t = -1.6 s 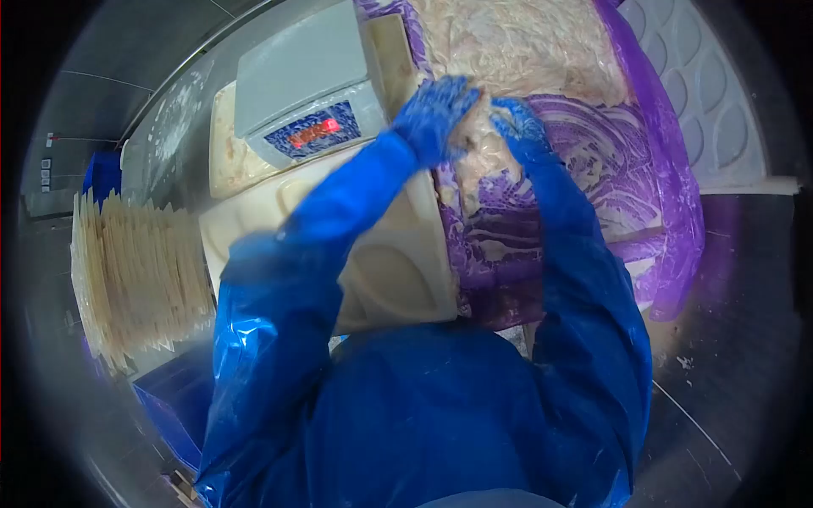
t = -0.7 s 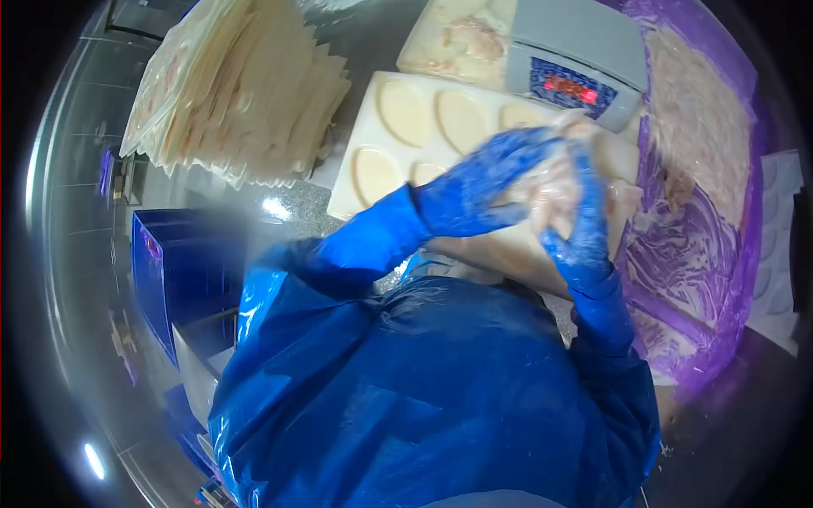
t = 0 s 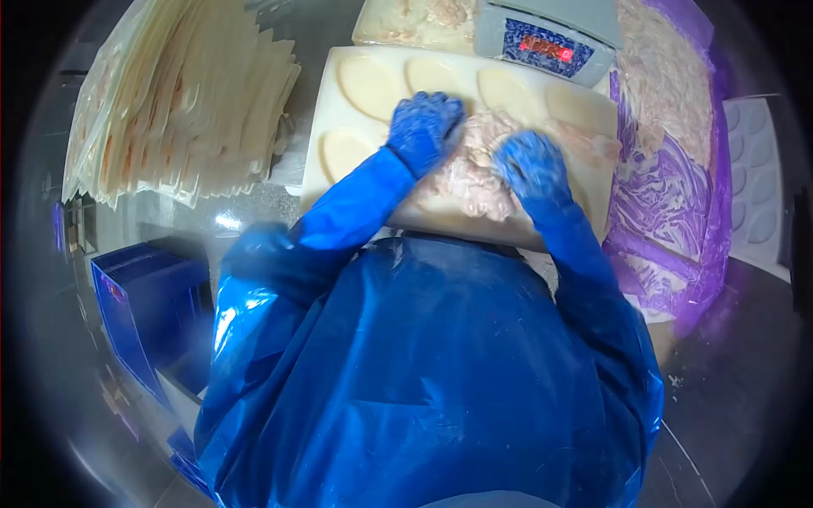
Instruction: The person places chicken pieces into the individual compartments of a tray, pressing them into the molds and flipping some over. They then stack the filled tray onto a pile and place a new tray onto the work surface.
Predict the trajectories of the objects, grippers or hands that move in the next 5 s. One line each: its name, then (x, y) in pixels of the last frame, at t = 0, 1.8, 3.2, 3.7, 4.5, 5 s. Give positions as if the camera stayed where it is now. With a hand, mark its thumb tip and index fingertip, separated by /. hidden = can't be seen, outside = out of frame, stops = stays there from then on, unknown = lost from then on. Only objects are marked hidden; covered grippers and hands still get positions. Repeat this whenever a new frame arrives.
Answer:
raw chicken piece: hidden hidden (604, 147) (579, 120) (499, 101) (510, 100)
left hand: (462, 127)/(458, 112) (346, 88)/(354, 68) (583, 146)/(591, 123) (566, 149)/(566, 134) (473, 97)/(481, 92) (474, 100)/(490, 82)
right hand: (506, 154)/(508, 141) (385, 101)/(371, 84) (608, 152)/(612, 142) (575, 96)/(572, 81) (517, 126)/(507, 111) (513, 144)/(510, 117)

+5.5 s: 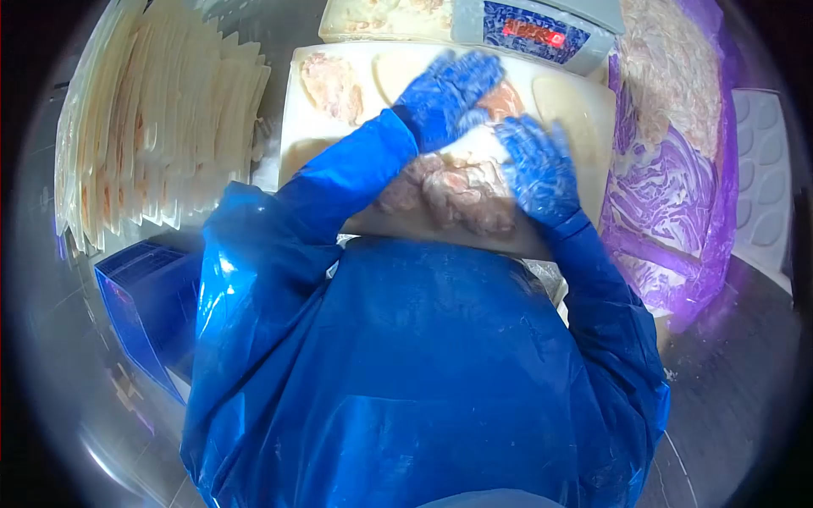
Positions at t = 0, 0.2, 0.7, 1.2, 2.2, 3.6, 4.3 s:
raw chicken piece: (500, 102) (515, 119) (495, 105) stops
raw chicken piece: hidden hidden (539, 195) (530, 194) (560, 112) stops
raw chicken piece: hidden hidden hidden hidden hidden (504, 197) (439, 85)
left hand: (483, 111)/(499, 66) (505, 132)/(513, 84) (486, 166)/(488, 151) (520, 190)/(525, 164) (532, 105)/(557, 96) (434, 191)/(430, 163) (422, 96)/(420, 59)
right hand: (507, 163)/(508, 131) (554, 166)/(554, 140) (560, 206)/(561, 192) (550, 193)/(552, 175) (570, 153)/(566, 135) (510, 183)/(508, 171) (455, 61)/(445, 51)

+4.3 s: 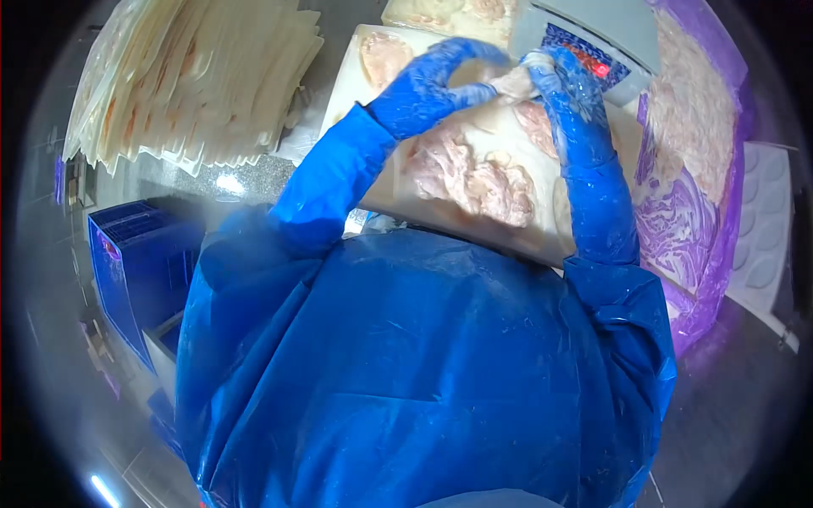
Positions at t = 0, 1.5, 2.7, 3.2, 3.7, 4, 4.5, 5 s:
raw chicken piece: (511, 84) (472, 98) (474, 99) (462, 83) stops
raw chicken piece: hidden hidden hidden hidden (448, 156) (472, 143) (419, 145) (378, 143)
left hand: (491, 91)/(494, 58) (461, 63)/(455, 53) (464, 123)/(472, 73) (418, 158)/(412, 129) (431, 163)/(427, 143) (425, 153)/(427, 135) (391, 118)/(414, 104) (346, 126)/(351, 111)
right hand: (533, 66)/(523, 56) (490, 88)/(497, 85) (510, 151)/(513, 120) (494, 160)/(498, 143) (449, 152)/(446, 140) (516, 125)/(520, 113) (417, 119)/(414, 110) (402, 150)/(394, 135)

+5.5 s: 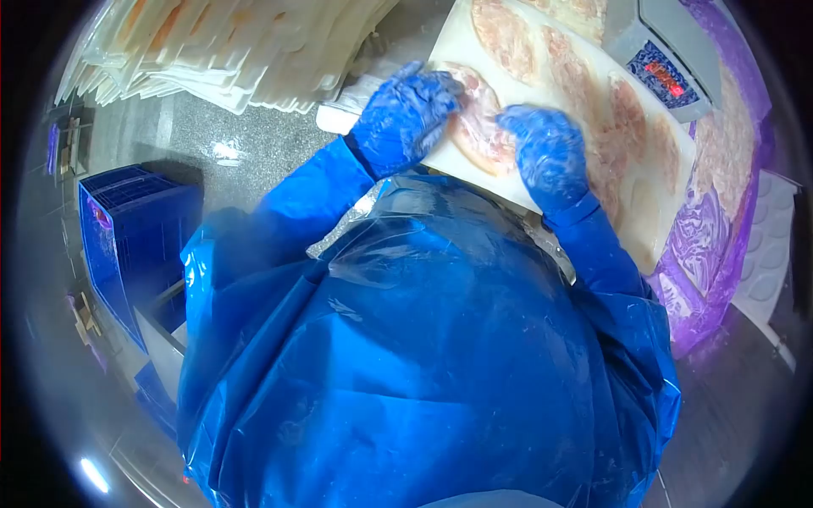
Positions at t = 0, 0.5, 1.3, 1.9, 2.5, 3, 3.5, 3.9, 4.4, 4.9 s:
raw chicken piece: (478, 121) (474, 125) (481, 135) (448, 105) stops
left hand: (445, 121)/(471, 102) (448, 102)/(468, 83) (472, 122)/(493, 80) (544, 169)/(559, 139) (557, 158)/(571, 144) (589, 162)/(595, 154) (591, 93)/(601, 87) (595, 100)/(598, 56) (589, 36)/(582, 0) (637, 104)/(636, 61)
right hand: (517, 138)/(509, 117) (500, 136)/(501, 111) (588, 164)/(590, 132) (604, 183)/(609, 174) (580, 179)/(589, 151) (603, 163)/(600, 149) (655, 168)/(656, 161) (673, 158)/(673, 145) (682, 204)/(682, 195) (681, 209)/(681, 199)

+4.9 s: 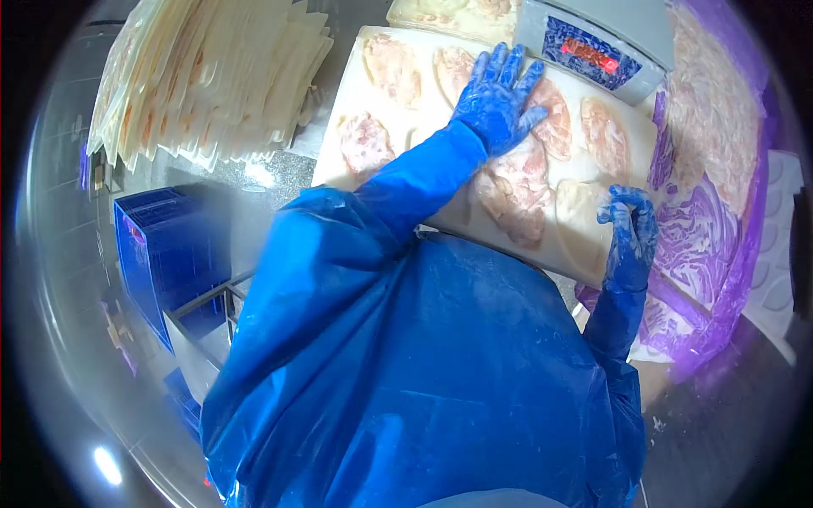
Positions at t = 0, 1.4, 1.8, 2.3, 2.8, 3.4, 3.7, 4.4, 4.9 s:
raw chicken piece: hidden (549, 173) (584, 216) (581, 225) (582, 246) (581, 228) (578, 227) (570, 225) (565, 223)
raw chicken piece: hidden hidden hidden hidden hidden hidden (506, 230) (431, 212) (409, 179)
left hand: (541, 94)/(531, 46) (541, 184)/(544, 145) (563, 234)/(569, 207) (575, 201)/(580, 183) (576, 201)/(582, 194) (500, 207)/(509, 180) (479, 190)/(483, 171) (427, 148)/(437, 126) (426, 150)/(418, 120)
right hand: (617, 207)/(617, 194) (557, 194)/(553, 156) (627, 191)/(629, 171) (597, 245)/(591, 231) (588, 259)/(582, 244) (569, 254)/(570, 230) (542, 205)/(542, 186) (497, 172)/(493, 161) (442, 165)/(440, 143)

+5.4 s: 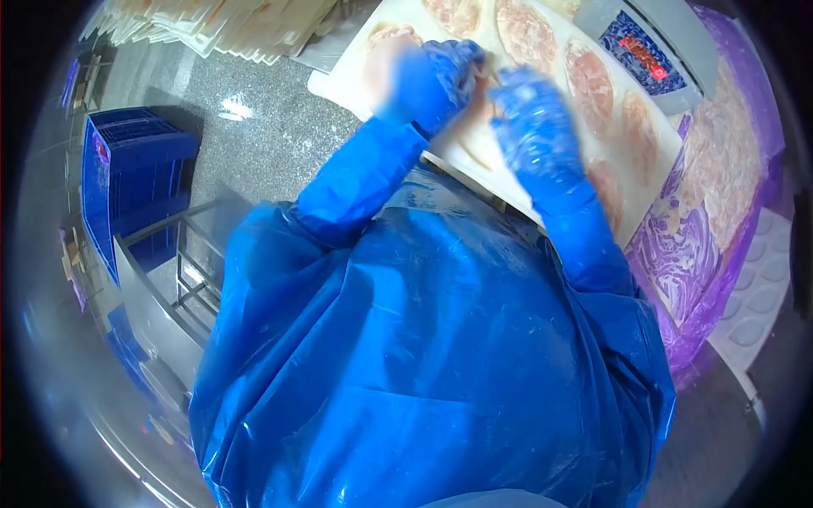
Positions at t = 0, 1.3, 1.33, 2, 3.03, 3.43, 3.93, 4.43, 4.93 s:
raw chicken piece: (480, 102) (516, 118) stops
raw chicken piece: hidden (561, 181) (561, 177) (571, 183) (661, 198) (570, 140) (554, 178) (552, 168) (561, 166)
left hand: (467, 74)/(475, 57) (543, 169)/(554, 129) (542, 168)/(552, 132) (548, 148)/(559, 126) (658, 196)/(679, 183) (556, 124)/(555, 108) (522, 141)/(547, 135) (519, 142)/(545, 135) (531, 160)/(559, 127)
right hand: (501, 124)/(501, 100) (568, 169)/(574, 142) (570, 168)/(576, 142) (587, 141)/(587, 119) (692, 208)/(679, 169) (691, 249)/(697, 248) (555, 161)/(554, 146) (578, 191)/(567, 169) (544, 216)/(540, 194)

